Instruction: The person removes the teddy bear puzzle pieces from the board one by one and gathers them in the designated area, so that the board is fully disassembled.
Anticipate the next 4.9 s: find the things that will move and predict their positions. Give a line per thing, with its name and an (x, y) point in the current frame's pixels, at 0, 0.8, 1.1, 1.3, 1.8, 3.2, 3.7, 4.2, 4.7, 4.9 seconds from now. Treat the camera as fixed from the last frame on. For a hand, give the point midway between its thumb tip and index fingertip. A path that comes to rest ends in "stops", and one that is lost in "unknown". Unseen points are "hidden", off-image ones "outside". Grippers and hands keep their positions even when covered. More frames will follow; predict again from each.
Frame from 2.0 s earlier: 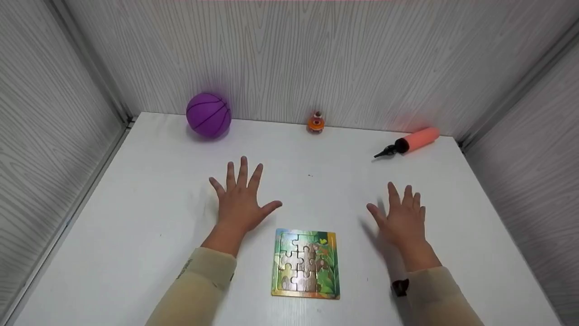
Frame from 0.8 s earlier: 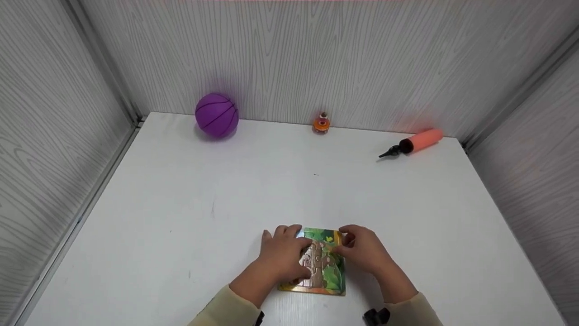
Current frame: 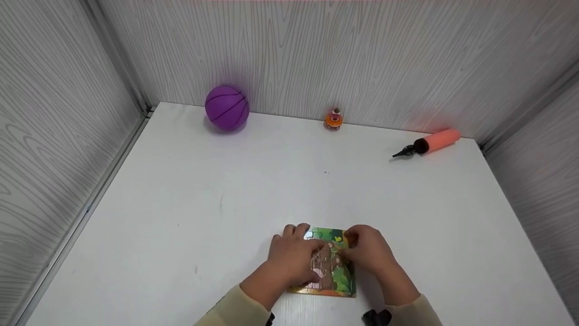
green puzzle piece with yellow butterfly: (338, 240) (339, 239) (339, 239) (339, 238) (340, 238) (376, 231) (376, 231) (376, 231) (375, 232) (371, 227)
right hand: (338, 239) (339, 240) (340, 234) (341, 233) (344, 232) (379, 222) (379, 222) (378, 221) (376, 220) (365, 222)

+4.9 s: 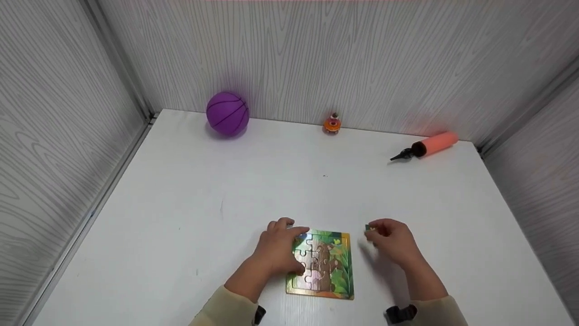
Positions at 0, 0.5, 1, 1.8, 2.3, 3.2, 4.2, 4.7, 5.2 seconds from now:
green and brown bear-head puzzle piece: (321, 240) (321, 240) (321, 240) (321, 240) (320, 239) (322, 237) (331, 232) (366, 227) (394, 225)
right hand: (363, 225) (327, 240) (322, 243) (325, 244) (326, 240) (325, 235) (335, 229) (368, 223) (397, 219)

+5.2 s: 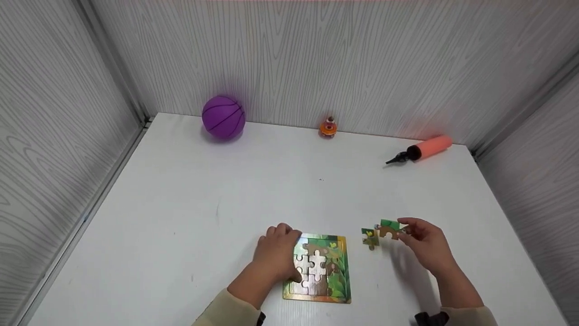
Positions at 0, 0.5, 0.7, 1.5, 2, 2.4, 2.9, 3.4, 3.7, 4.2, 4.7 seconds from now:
green and brown bear-head puzzle piece: (390, 228) (404, 232) (406, 234) (402, 237) stops
left hand: (298, 251) (298, 251) (298, 252) (298, 252) (298, 252) (298, 252) (299, 252) (320, 290) (320, 296) (319, 291) (308, 296)
right hand: (394, 223) (408, 226) (410, 228) (405, 231) (405, 230) (406, 229) (401, 232) (403, 227) (374, 220) (308, 237) (306, 244)

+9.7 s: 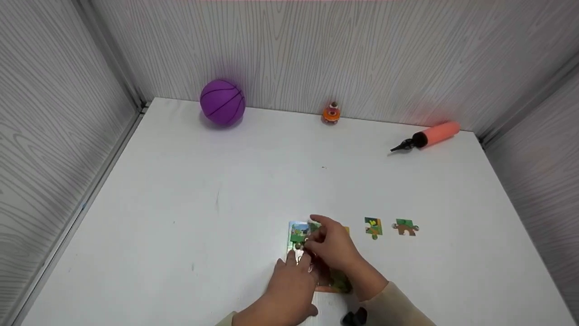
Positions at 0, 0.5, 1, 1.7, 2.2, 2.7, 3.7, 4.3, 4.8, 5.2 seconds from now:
blue sky and green puzzle piece: (299, 233) (299, 234) (322, 229) (395, 212) (425, 214) (438, 221) (435, 229) stops
left hand: (313, 286) (314, 285) (314, 285) (315, 286) (315, 286) (315, 286) (315, 286) (316, 280) (319, 240) (318, 255)
right hand: (303, 226) (303, 228) (326, 224) (397, 209) (430, 210) (441, 217) (438, 224) (439, 223) (398, 225) (343, 246)

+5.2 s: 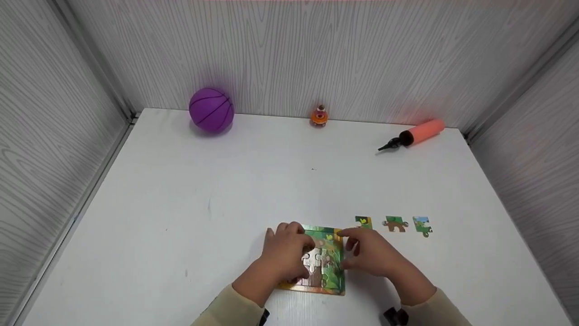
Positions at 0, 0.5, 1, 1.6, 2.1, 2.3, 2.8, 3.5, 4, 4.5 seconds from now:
leaf and bear-paw puzzle piece: (331, 259) (331, 259) (331, 259) (330, 258) (329, 257) (330, 256) (330, 255) (340, 251) (408, 226) (447, 214)
right hand: (334, 245) (327, 252) (329, 257) (330, 257) (330, 258) (328, 258) (328, 253) (341, 246) (405, 222) (445, 209)

